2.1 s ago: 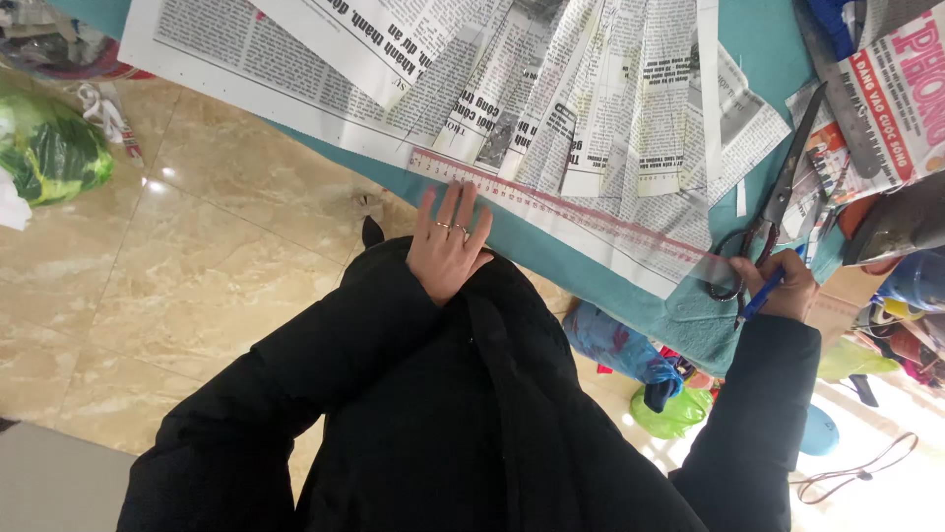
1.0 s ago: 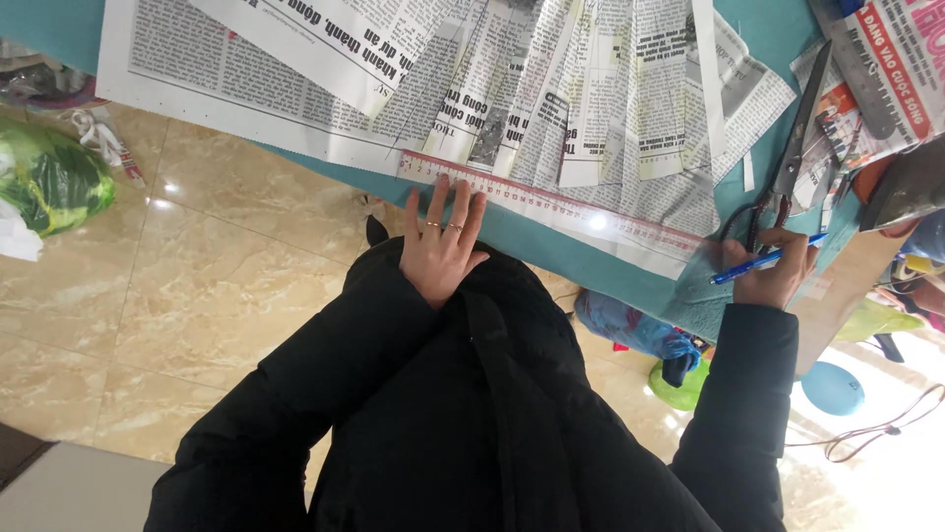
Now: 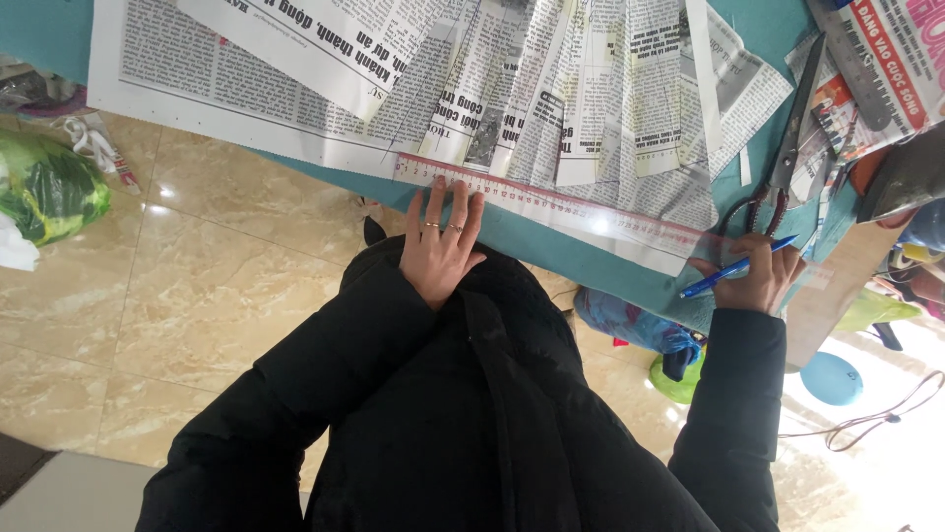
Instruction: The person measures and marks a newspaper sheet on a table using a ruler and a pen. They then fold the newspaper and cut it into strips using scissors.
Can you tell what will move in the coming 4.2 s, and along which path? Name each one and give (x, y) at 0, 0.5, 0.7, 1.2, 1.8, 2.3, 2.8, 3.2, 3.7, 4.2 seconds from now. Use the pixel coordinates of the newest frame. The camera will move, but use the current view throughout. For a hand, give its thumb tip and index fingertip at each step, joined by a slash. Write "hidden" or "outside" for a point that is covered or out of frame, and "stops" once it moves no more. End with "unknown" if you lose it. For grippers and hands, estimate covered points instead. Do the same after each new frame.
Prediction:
clear ruler with red markings: (610, 223) (610, 221) (611, 220) (612, 223) (613, 225) (619, 226) (616, 225) (613, 228) (677, 178) (807, 72)
blue ballpoint pen: (737, 267) (774, 271) (673, 213) (526, 171) (546, 174) (546, 171) (536, 170) (586, 208) (683, 201) (805, 150)
left hand: (484, 256)/(481, 194) (484, 257)/(482, 193) (484, 256)/(484, 193) (489, 256)/(485, 194) (488, 258)/(485, 195) (488, 255)/(487, 192) (492, 250)/(489, 191) (493, 242)/(488, 194) (503, 241)/(501, 229) (482, 213)/(456, 188)
right hand: (688, 263)/(735, 251) (771, 266)/(773, 227) (646, 195)/(652, 195) (489, 170)/(500, 165) (513, 164)/(524, 170) (512, 168)/(520, 172) (497, 165)/(509, 166) (577, 228)/(587, 192) (667, 185)/(674, 182) (791, 139)/(817, 159)

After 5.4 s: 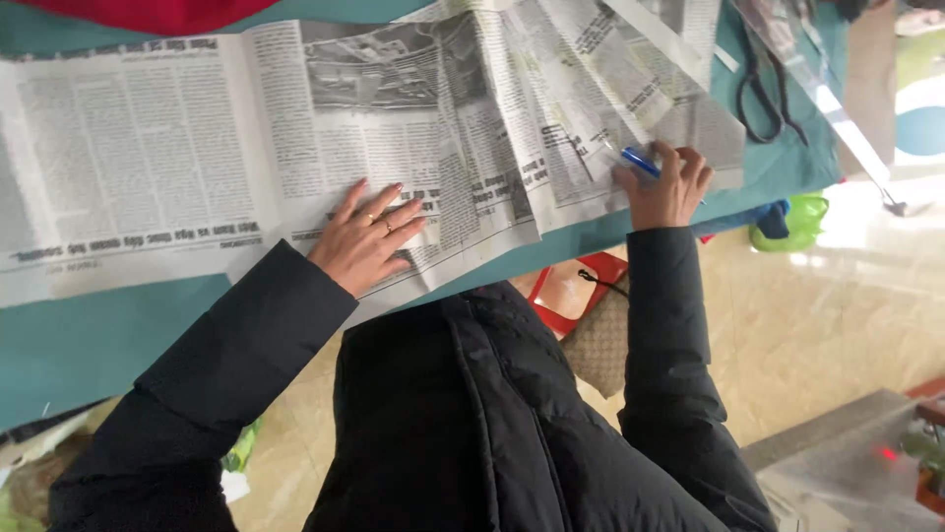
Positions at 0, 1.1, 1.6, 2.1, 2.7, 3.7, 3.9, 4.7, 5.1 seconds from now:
blue ballpoint pen: (642, 163) (505, 288) (521, 290) (530, 271) (481, 260) (478, 270) (468, 269) (449, 265) (433, 231)
right hand: (618, 172)/(658, 148) (486, 277)/(511, 257) (495, 270)/(521, 258) (497, 263)/(522, 261) (448, 261)/(468, 254) (461, 256)/(468, 269) (458, 259)/(463, 259) (450, 260)/(457, 260) (447, 231)/(453, 235)

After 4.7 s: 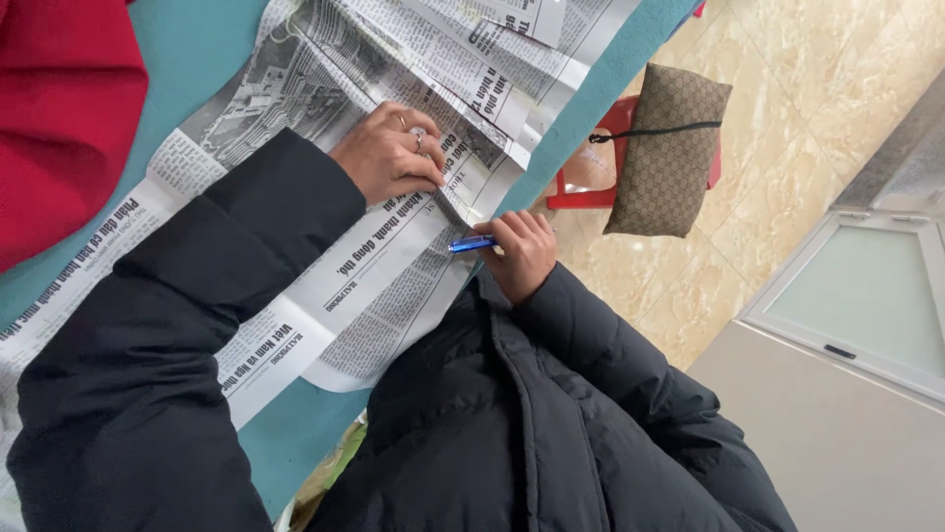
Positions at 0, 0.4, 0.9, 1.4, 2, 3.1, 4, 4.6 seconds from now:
blue ballpoint pen: (477, 242) (441, 224) (447, 226) (445, 230) (470, 235) (480, 214) (470, 243) (466, 243)
pleated newspaper sheet: (406, 133) (403, 133) (384, 134) (386, 134) (395, 145) (394, 146) (395, 145) (399, 140)
left hand: (441, 182)/(435, 182) (435, 178)/(426, 175) (381, 115)/(380, 117) (411, 184)/(420, 152) (439, 178)/(431, 171) (448, 192)/(439, 184) (460, 188)/(441, 182) (451, 180)/(439, 181)
right hand: (474, 237)/(481, 234) (453, 214)/(461, 214) (452, 212)/(464, 218) (455, 214)/(461, 218) (474, 235)/(485, 231) (473, 219)/(479, 211) (474, 226)/(478, 223) (464, 227)/(469, 214)

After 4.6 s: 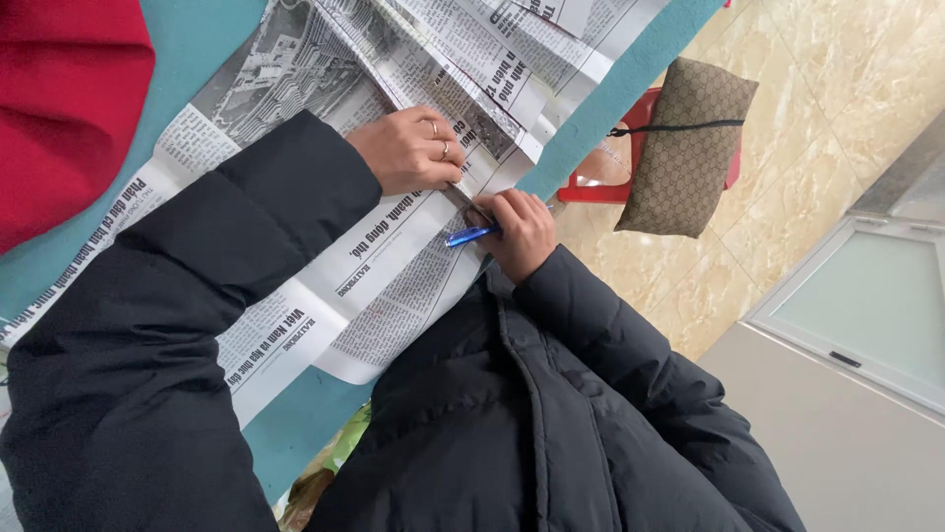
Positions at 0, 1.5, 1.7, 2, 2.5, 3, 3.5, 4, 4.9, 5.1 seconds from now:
blue ballpoint pen: (474, 235) (484, 228) (470, 243) (471, 245) (494, 210) (508, 211) (512, 212) (497, 241) (492, 252) (488, 250)
left hand: (462, 170)/(450, 170) (478, 164)/(466, 178) (473, 163)/(463, 177) (472, 160)/(458, 179) (475, 169)/(466, 176) (472, 180)/(467, 173) (469, 185)/(467, 158) (466, 185)/(467, 122) (449, 184)/(443, 129) (441, 171)/(436, 150)
right hand: (473, 218)/(479, 206) (482, 210)/(492, 213) (480, 214)/(489, 224) (481, 210)/(486, 222) (484, 208)/(496, 206) (493, 207)/(498, 204) (489, 205)/(508, 191) (496, 213)/(472, 203) (493, 224)/(471, 208) (497, 223)/(472, 210)

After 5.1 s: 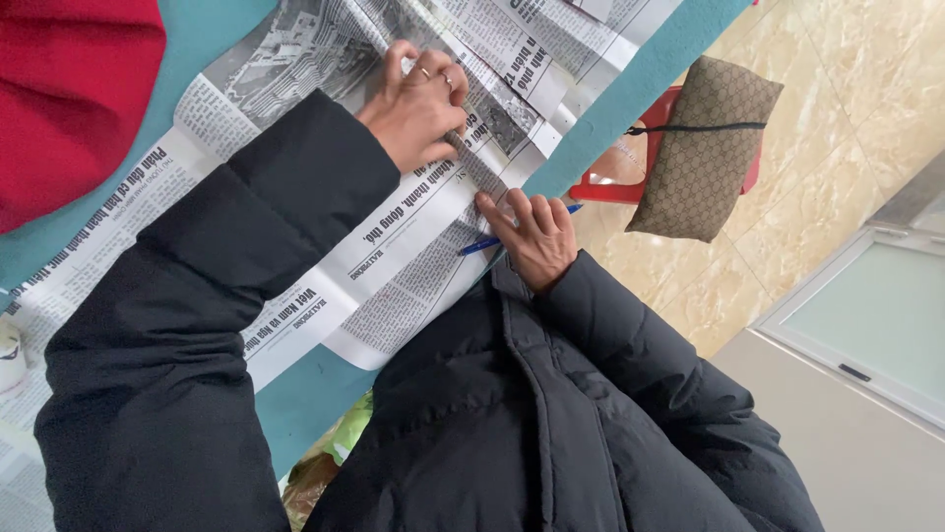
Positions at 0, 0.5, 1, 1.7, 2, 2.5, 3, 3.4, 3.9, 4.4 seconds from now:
blue ballpoint pen: (496, 239) (498, 242) (502, 242) (515, 230) (517, 230) (515, 226) (521, 230) (528, 233) (587, 208) outside
left hand: (453, 157)/(448, 135) (463, 147)/(441, 100) (446, 129)/(448, 135) (490, 176)/(453, 122) (493, 159)/(434, 87) (480, 175)/(464, 142) (480, 150)/(439, 103) (484, 201)/(475, 161) (493, 190)/(471, 168) (521, 193)/(491, 166)
right hand: (506, 213)/(482, 198) (504, 219)/(482, 199) (502, 216)/(483, 196) (506, 215)/(485, 193) (511, 212)/(483, 195) (505, 211)/(483, 193) (511, 212)/(488, 198) (510, 218)/(493, 200) (581, 184)/(564, 158) outside

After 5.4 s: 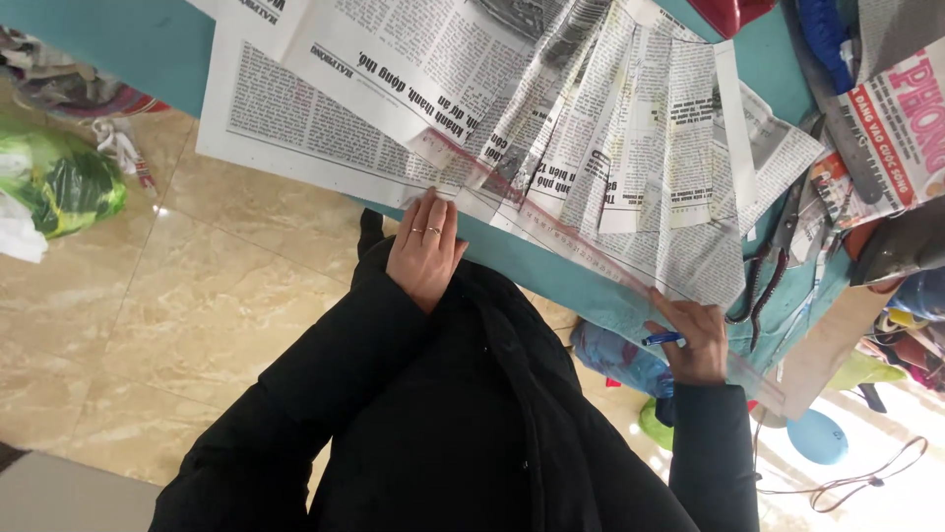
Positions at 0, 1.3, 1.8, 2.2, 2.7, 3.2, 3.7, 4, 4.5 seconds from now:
blue ballpoint pen: (664, 340) (651, 325) (581, 209) (505, 179) (522, 191) (497, 178) (497, 181) (646, 251) (653, 306)
left hand: (474, 241)/(454, 203) (471, 243)/(453, 200) (472, 231)/(460, 197) (472, 239)/(473, 202) stops
right hand: (647, 322)/(653, 295) (643, 312)/(654, 286) (572, 201)/(552, 199) (483, 176)/(485, 172) (502, 186)/(506, 188) (475, 174)/(480, 172) (479, 174)/(483, 175) (610, 214)/(597, 213) (620, 323)/(647, 290)

